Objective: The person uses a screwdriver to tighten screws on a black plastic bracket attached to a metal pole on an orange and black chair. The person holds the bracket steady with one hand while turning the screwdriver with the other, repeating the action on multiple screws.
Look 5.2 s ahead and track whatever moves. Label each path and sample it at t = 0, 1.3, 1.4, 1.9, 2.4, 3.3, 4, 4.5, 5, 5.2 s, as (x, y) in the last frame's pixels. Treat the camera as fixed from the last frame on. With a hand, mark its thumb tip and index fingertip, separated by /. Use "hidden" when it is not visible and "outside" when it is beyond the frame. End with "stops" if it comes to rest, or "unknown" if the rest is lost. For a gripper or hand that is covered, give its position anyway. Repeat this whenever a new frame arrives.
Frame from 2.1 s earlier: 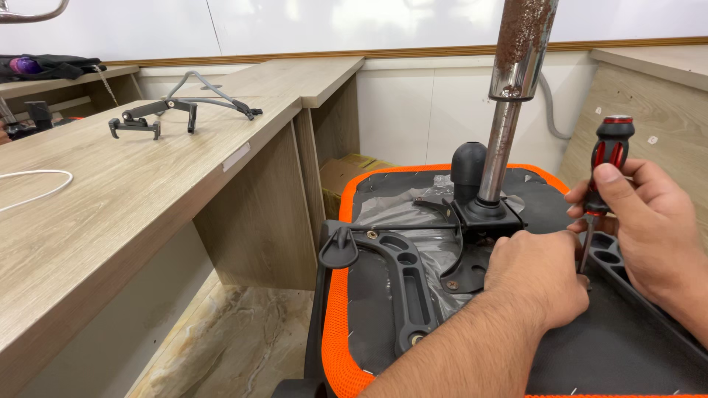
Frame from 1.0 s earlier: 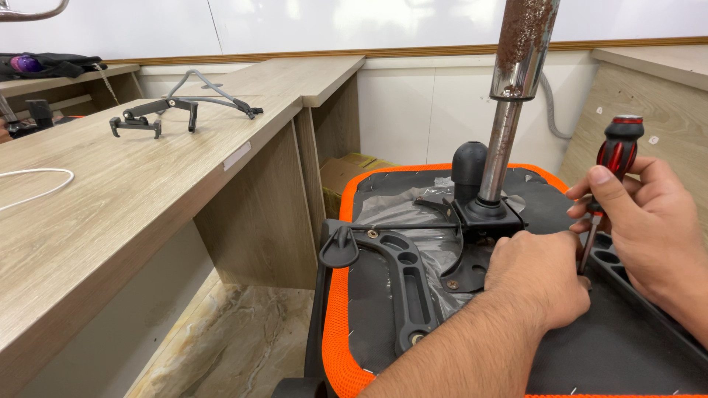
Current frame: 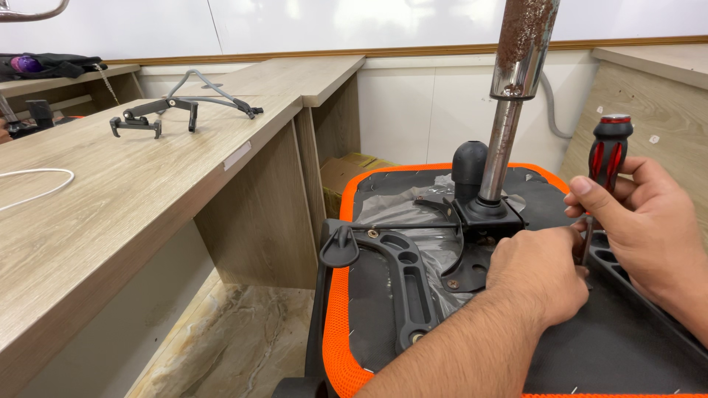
red and black screwdriver: (600, 190) (604, 188) (605, 188) (609, 188) (611, 188) (619, 188) (609, 190) (606, 189) stops
right hand: (582, 186)/(595, 171) (576, 189)/(591, 177) (576, 189)/(591, 176) (576, 189)/(591, 175) (576, 189)/(588, 175) (591, 173)/(615, 165) (618, 165)/(591, 163) (619, 163)/(598, 168) (630, 162)/(601, 167) (610, 166)/(605, 160)

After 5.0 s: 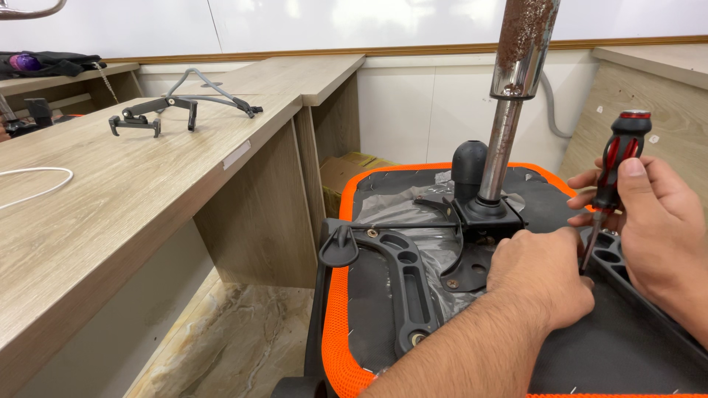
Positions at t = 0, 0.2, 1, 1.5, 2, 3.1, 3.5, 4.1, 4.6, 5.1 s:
left hand: (586, 291)/(570, 269) (586, 291)/(570, 269) (590, 261)/(591, 247) (592, 265)/(589, 248) (592, 274)/(578, 263) (593, 257)/(574, 250) (590, 268)/(581, 257) (594, 263)/(578, 251) (593, 268)/(582, 254) (592, 277)/(583, 259)
right hand: (631, 162)/(602, 168) (611, 166)/(606, 160) (623, 165)/(597, 169) (579, 186)/(583, 173) (576, 189)/(585, 173) (574, 192)/(583, 177) (578, 191)/(588, 176) (582, 189)/(588, 176) (586, 183)/(587, 175) (592, 176)/(590, 162)

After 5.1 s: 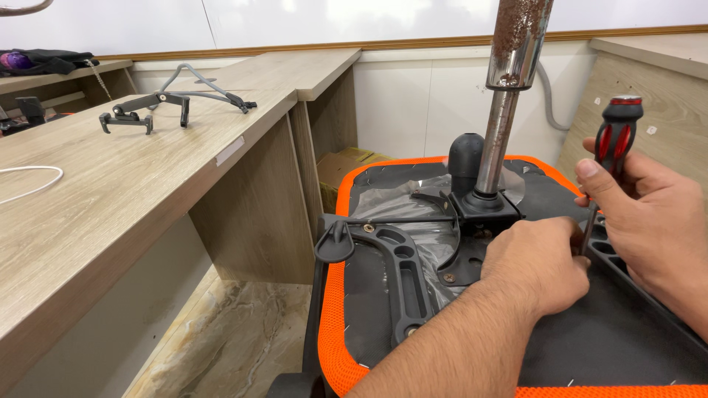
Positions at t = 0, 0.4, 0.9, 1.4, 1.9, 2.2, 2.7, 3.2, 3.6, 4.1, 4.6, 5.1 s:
red and black screwdriver: (603, 177) (627, 173) (617, 188) (605, 197) (608, 197) (608, 196) (610, 202) (627, 194) (644, 190) (628, 189) (621, 186) (606, 184)
left hand: (586, 269)/(577, 252) (590, 280)/(572, 256) (584, 280)/(569, 266) (586, 279)/(564, 268) (576, 286)/(573, 271) (586, 280)/(564, 264) (578, 284)/(568, 272) (581, 282)/(573, 269) (580, 283)/(579, 260) (586, 281)/(577, 255) (588, 281)/(577, 265) (590, 280)/(576, 258)
right hand: (586, 168)/(584, 154) (644, 144)/(627, 139) (617, 155)/(603, 157) (611, 160)/(593, 171) (584, 169)/(588, 162) (607, 161)/(582, 165) (620, 153)/(593, 160) (672, 140)/(626, 150) (706, 148)/(631, 178) (677, 139)/(640, 156) (658, 144)/(637, 145) (616, 155)/(628, 139)

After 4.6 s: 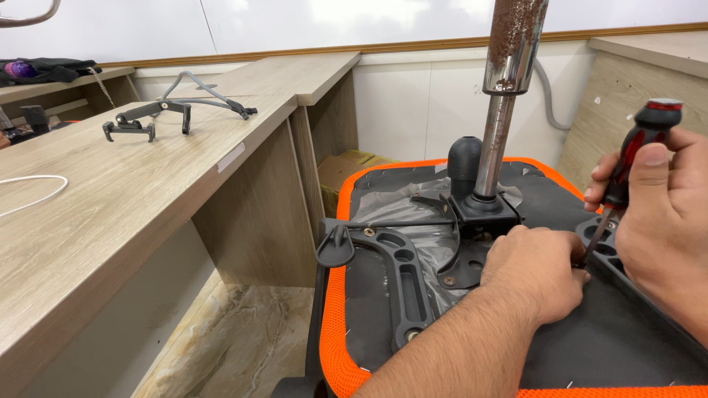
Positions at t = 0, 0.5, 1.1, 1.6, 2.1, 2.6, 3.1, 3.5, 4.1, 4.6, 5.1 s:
red and black screwdriver: (619, 187) (605, 185) (593, 182) (607, 183) (613, 182) (618, 183) (601, 180) (608, 180) (600, 178) (598, 182) (591, 181)
left hand: (589, 281)/(577, 266) (590, 281)/(577, 259) (585, 278)/(577, 260) (592, 264)/(576, 249) (593, 260)/(583, 246) (596, 264)/(579, 250) (593, 263)/(578, 250) (596, 261)/(575, 248) (593, 263)/(587, 249) (588, 275)/(577, 253) (588, 268)/(582, 249)
right hand: (655, 146)/(634, 146) (614, 157)/(625, 140) (588, 164)/(603, 140) (602, 162)/(593, 155) (601, 163)/(591, 158) (578, 176)/(588, 165) (593, 170)/(594, 160) (576, 180)/(591, 161) (576, 178)/(585, 161) (593, 165)/(591, 161) (611, 158)/(601, 155)

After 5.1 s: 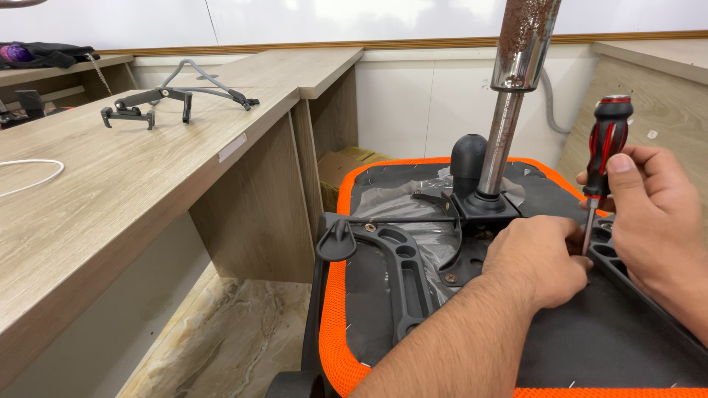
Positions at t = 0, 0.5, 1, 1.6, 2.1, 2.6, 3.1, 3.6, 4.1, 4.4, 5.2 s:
red and black screwdriver: (596, 184) (613, 182) (608, 182) (613, 182) (613, 182) (615, 183) (614, 182) (601, 180) (604, 181) (609, 179) (614, 179)
left hand: (591, 270)/(585, 251) (589, 272)/(578, 257) (591, 280)/(575, 261) (587, 283)/(573, 264) (591, 281)/(570, 253) (591, 279)/(571, 252) (584, 279)/(578, 258) (590, 281)/(576, 256) (597, 277)/(576, 249) (603, 276)/(572, 250) (529, 229)/(511, 204)
right hand: (618, 161)/(607, 157) (607, 161)/(602, 160) (595, 168)/(603, 160) (606, 165)/(610, 160) (591, 175)/(592, 167) (587, 179)/(600, 162) (591, 176)/(606, 155) (583, 174)/(588, 160) (602, 159)/(598, 158) (624, 154)/(609, 156) (628, 157)/(658, 149)

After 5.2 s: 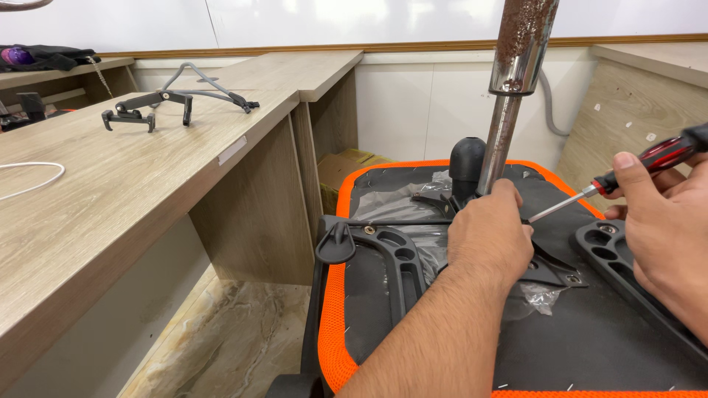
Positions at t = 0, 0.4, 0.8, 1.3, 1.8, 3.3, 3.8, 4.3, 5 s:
red and black screwdriver: (614, 180) (583, 189) (570, 189) (573, 181) hidden hidden hidden hidden (585, 192)
left hand: (529, 230)/(511, 205) (498, 211)/(476, 192) (484, 199)/(468, 192) (482, 199)/(474, 200) (485, 191)/(487, 192) (494, 193)/(497, 194) (497, 192)/(496, 194) (499, 201)/(499, 198) (494, 197)/(497, 209)
right hand: (628, 159)/(658, 151) (631, 165)/(623, 180) (633, 172)/(615, 190) (606, 175)/(580, 185) (667, 127)/(650, 125) unknown

